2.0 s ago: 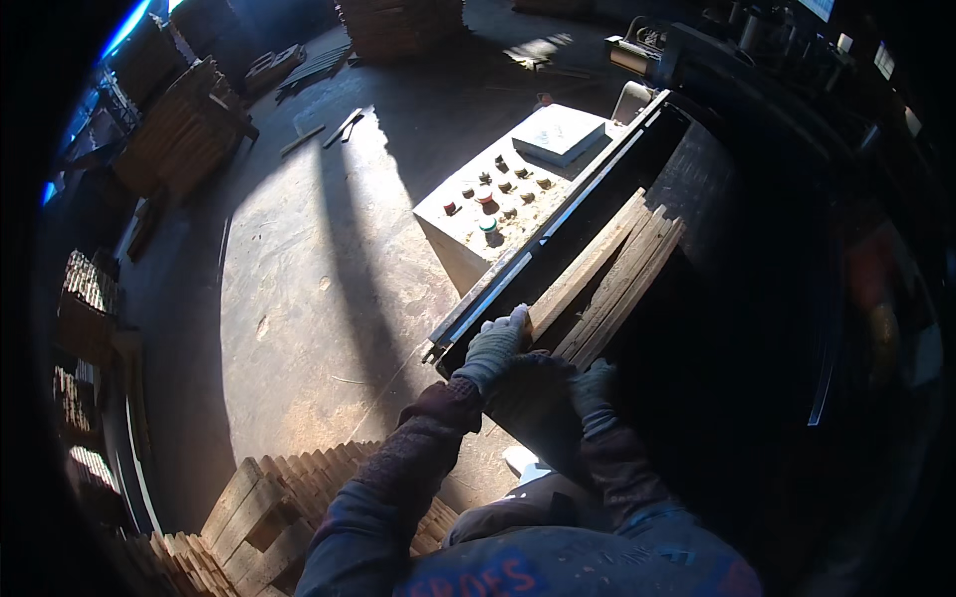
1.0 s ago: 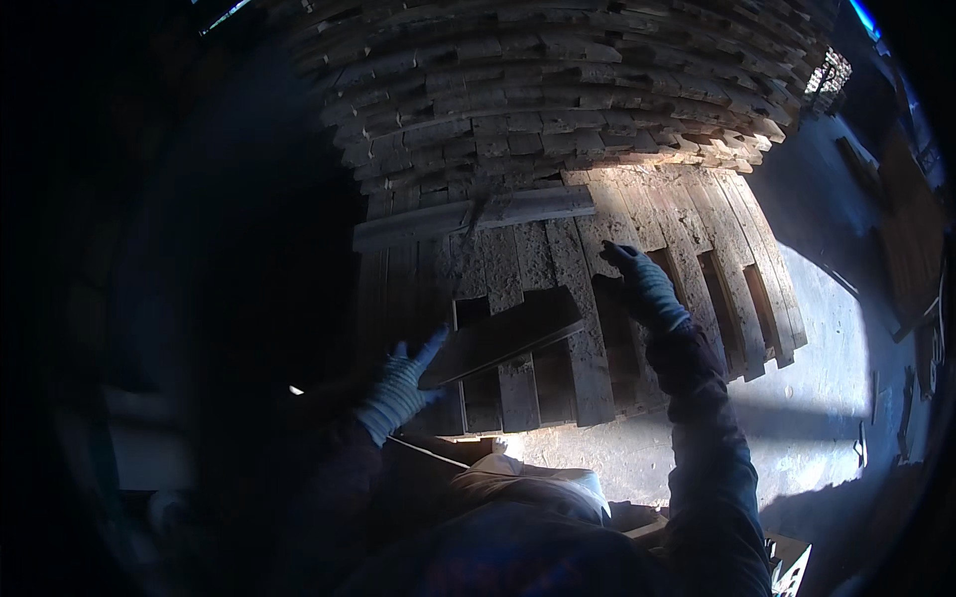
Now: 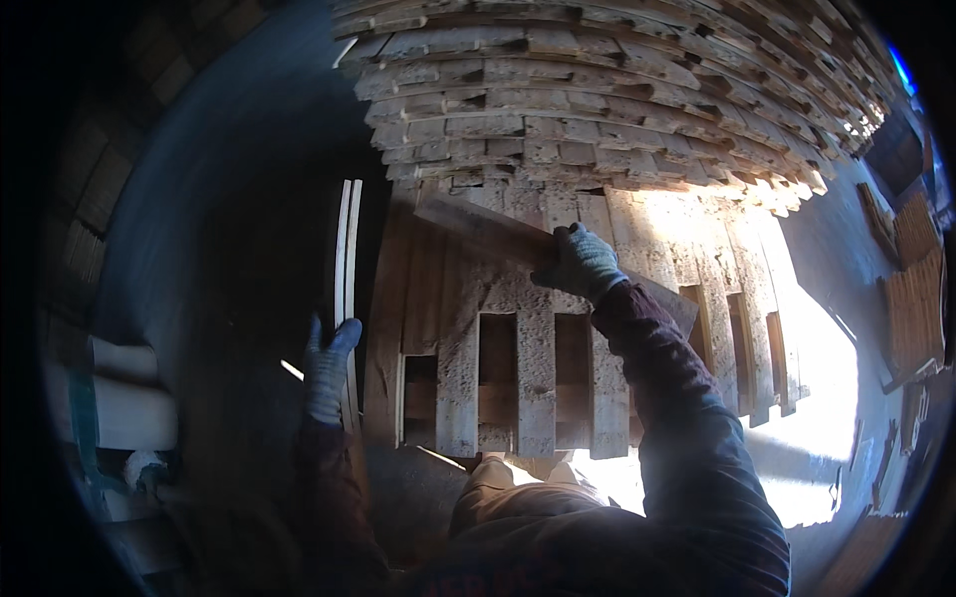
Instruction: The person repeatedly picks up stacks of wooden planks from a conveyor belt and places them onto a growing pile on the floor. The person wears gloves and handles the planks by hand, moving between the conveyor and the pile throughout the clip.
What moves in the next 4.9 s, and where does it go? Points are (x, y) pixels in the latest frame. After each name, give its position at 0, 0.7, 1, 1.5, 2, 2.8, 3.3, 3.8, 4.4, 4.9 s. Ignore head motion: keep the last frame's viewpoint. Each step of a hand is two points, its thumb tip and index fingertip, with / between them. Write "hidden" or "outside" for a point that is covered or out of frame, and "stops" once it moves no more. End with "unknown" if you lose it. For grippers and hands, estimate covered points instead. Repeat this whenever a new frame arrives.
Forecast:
large bundle of wooden planks: (347, 321) (356, 351) (399, 335) (431, 337) (415, 398) (581, 338) (592, 363) (584, 354) (579, 346) (594, 345)
smooth pale wooden plank: (553, 257) (774, 309) (771, 320) (794, 332) (797, 350) hidden hidden hidden hidden hidden
few dusty wooden planks: hidden hidden hidden hidden hidden (664, 307) (664, 307) (728, 329) (737, 350) (651, 322)
left hand: (343, 328)/(321, 310) (349, 354)/(359, 359) (388, 349)/(389, 352) (425, 350)/(395, 356) (398, 448)/(394, 444) (567, 378)/(538, 365) (639, 344)/(629, 324) (634, 356)/(631, 347) (656, 357)/(636, 334) (555, 379)/(523, 363)
right hand: (536, 280)/(559, 243) (793, 312)/(795, 313) (792, 317)/(789, 320) (794, 349)/(791, 344) (806, 376)/(800, 351) (620, 360)/(629, 313) (685, 346)/(687, 321) (721, 371)/(747, 331) (731, 397)/(739, 353) (654, 318)/(647, 304)

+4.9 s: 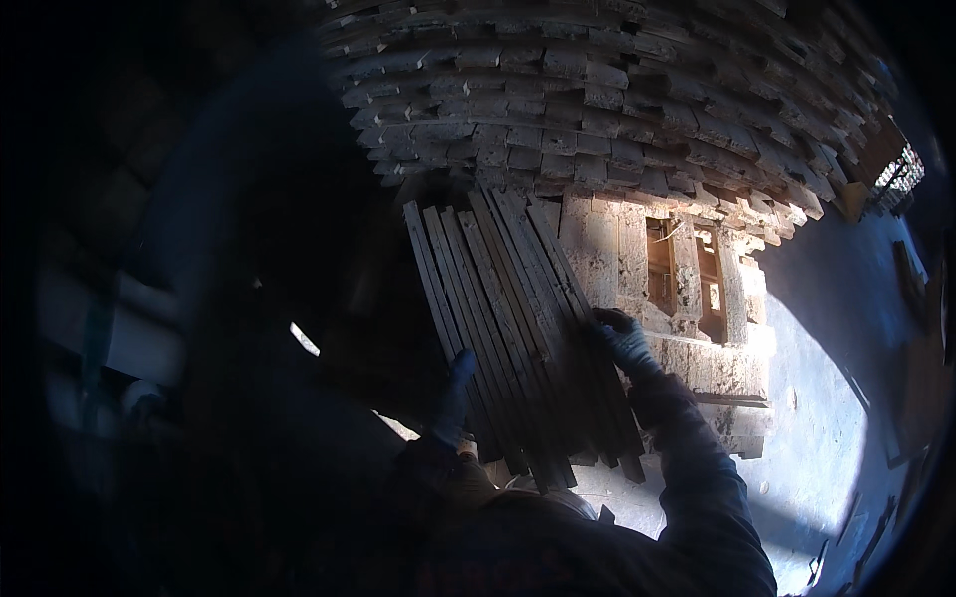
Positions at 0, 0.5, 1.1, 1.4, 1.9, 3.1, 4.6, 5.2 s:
large bundle of wooden planks: (515, 336) (523, 348) outside outside outside hidden outside outside
thin bunch of wooden planks: hidden hidden hidden hidden hidden (608, 327) (654, 587) outside
bunch of sawdust-covered planks: hidden hidden hidden hidden hidden hidden (473, 360) (699, 431)
left hand: (462, 353)/(447, 337) (456, 348)/(463, 339) (618, 561)/(650, 553) outside outside (585, 361)/(582, 335) (420, 372)/(443, 333) (658, 440)/(703, 406)
right hand: (588, 324)/(587, 311) (571, 320)/(570, 284) outside outside outside (597, 361)/(633, 333) outside outside

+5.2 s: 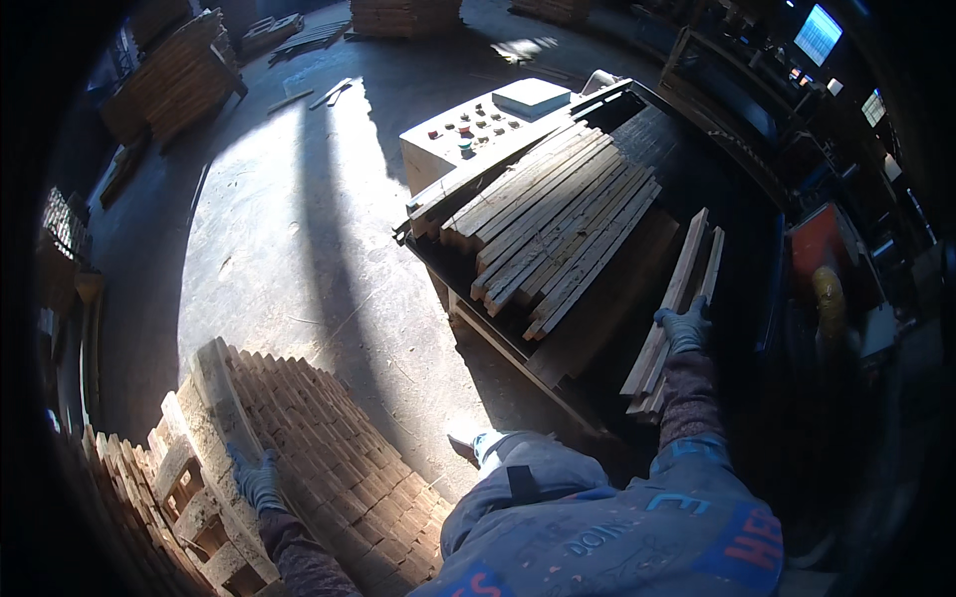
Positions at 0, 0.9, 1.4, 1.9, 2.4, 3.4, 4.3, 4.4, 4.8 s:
thin bunch of wooden planks: (675, 310) (664, 308) (664, 308) (664, 308) (617, 262) hidden hidden hidden hidden
bunch of sawdust-covered planks: (239, 433) (240, 387) (691, 319) (658, 335) (626, 291) hidden hidden hidden hidden
dusty wooden plank: hidden hidden hidden hidden hidden (252, 578) (243, 504) (247, 495) (314, 423)
left hand: (273, 456)/(227, 448) (268, 374)/(225, 336) (665, 316)/(652, 266) (586, 310)/(610, 284) (600, 283)/(581, 251) outside outside outside outside
right hand: (662, 318)/(705, 296) (604, 301)/(656, 278) (730, 302)/(714, 289) (661, 318)/(693, 321) (635, 286)/(646, 296) outside (233, 508)/(228, 504) (243, 500)/(239, 497) (339, 435)/(301, 438)

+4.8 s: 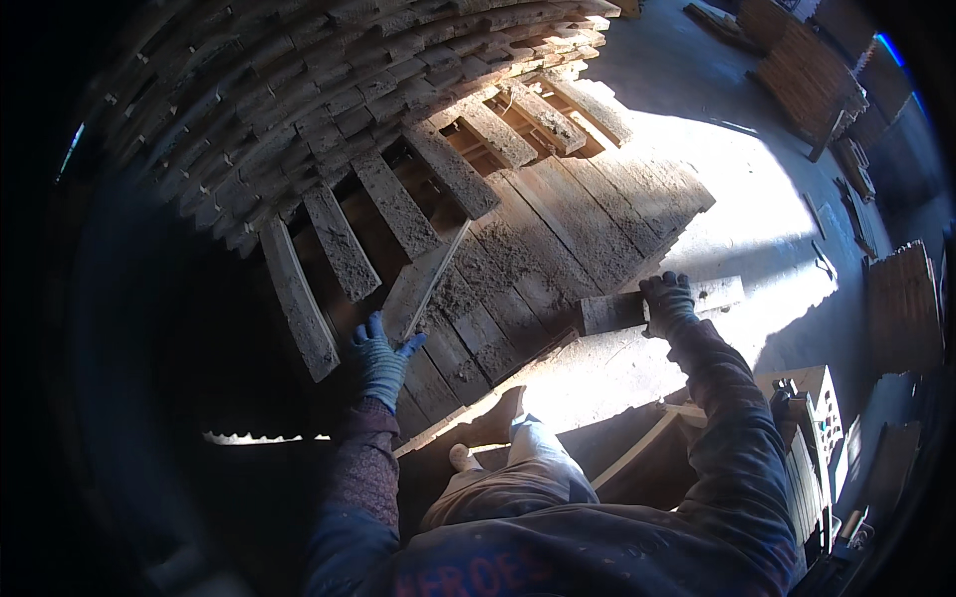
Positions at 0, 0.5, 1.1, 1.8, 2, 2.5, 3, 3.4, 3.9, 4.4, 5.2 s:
pair of wooden planks: (406, 306) (414, 332) (390, 348) (549, 281) (590, 354) outside hidden hidden hidden hidden hidden
dusty wooden plank: (660, 304) (642, 374) (579, 285) (559, 287) (604, 362) outside hidden hidden hidden hidden hidden
long narrow wooden plank: (299, 298) (299, 298) (299, 298) (299, 298) (299, 298) (299, 298) (339, 389) (423, 369) (553, 386) (372, 290) (344, 314)
dusty wooden plank: (342, 243) (342, 243) (342, 243) (342, 243) (342, 243) (342, 243) (342, 243) (342, 243) (338, 234) (351, 329) (340, 322)
left hand: (425, 342)/(375, 313) (418, 393)/(377, 363) (370, 450)/(333, 410) (480, 298)/(511, 322) (420, 298)/(422, 273) (308, 281)/(320, 284) (371, 402)/(374, 394) (365, 339)/(377, 338) (361, 232)/(370, 231) (423, 407)/(412, 401) (400, 329)/(332, 317)
right hand: (646, 327)/(646, 287) (627, 397)/(651, 340) (543, 278)/(586, 262) (502, 310)/(568, 295) (600, 354)/(610, 351) outside (719, 447)/(747, 423) (464, 437)/(483, 371) (577, 483)/(610, 410) (400, 335)/(403, 289) (394, 232)/(404, 178)

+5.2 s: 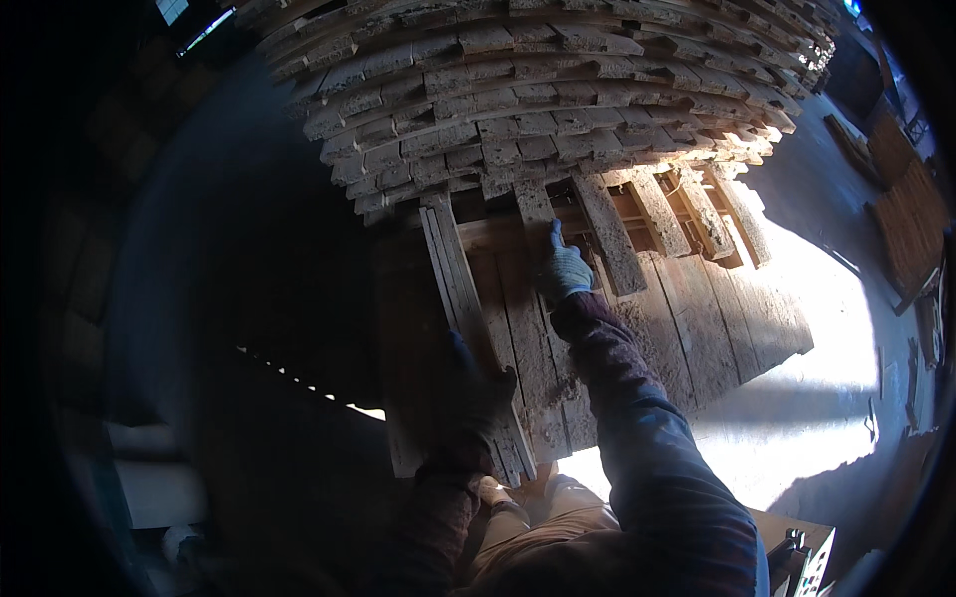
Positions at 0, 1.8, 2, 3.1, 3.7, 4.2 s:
long narrow wooden plank: (475, 343) (420, 402) (405, 444) (428, 423) (445, 410) (440, 412)
dusty wooden plank: (460, 343) (416, 405) (405, 445) (430, 389) (438, 384) (428, 388)
dusty wooden plank: (544, 239) (440, 393) (429, 438) (457, 380) (463, 377) (451, 380)
flat brown wooden plank: (500, 231) (470, 255) (472, 272) (530, 368) (595, 346) (558, 406)
left hand: (510, 369)/(448, 331) (464, 440)/(407, 415) (444, 495)/(402, 467) (456, 407)/(422, 354) (464, 406)/(434, 360) (463, 414)/(427, 365)
right hand: (534, 269)/(562, 221) (468, 274)/(484, 234) (474, 294)/(482, 251) (501, 369)/(534, 331) (616, 384)/(634, 361) (562, 489)/(586, 443)

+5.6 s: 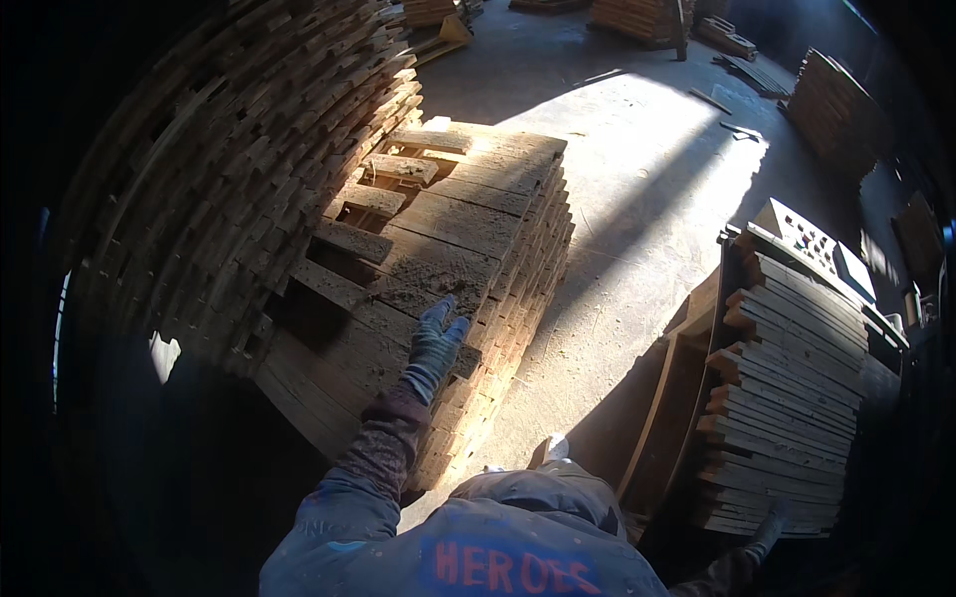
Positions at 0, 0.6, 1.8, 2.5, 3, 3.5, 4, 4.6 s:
brown wooden plank: hidden hidden (444, 181) (405, 214) (435, 233) (461, 240) (549, 202) (418, 247)
rough wooden plank: (353, 239) (353, 239) (353, 239) (353, 239) (353, 239) (352, 266) (362, 278) (398, 280)
left hand: (462, 320)/(451, 299) (386, 243)/(364, 234) (436, 167)/(423, 179) (390, 212)/(382, 212) (427, 227)/(412, 217) (370, 250)/(348, 265) (350, 262)/(360, 288) (460, 291)/(452, 290)
right hand: (785, 492)/(784, 497) (557, 203)/(549, 172) (482, 161)/(465, 151) (399, 215)/(378, 201) (428, 236)/(411, 218) (466, 243)/(444, 219) (589, 215)/(563, 186) (398, 241)/(398, 237)

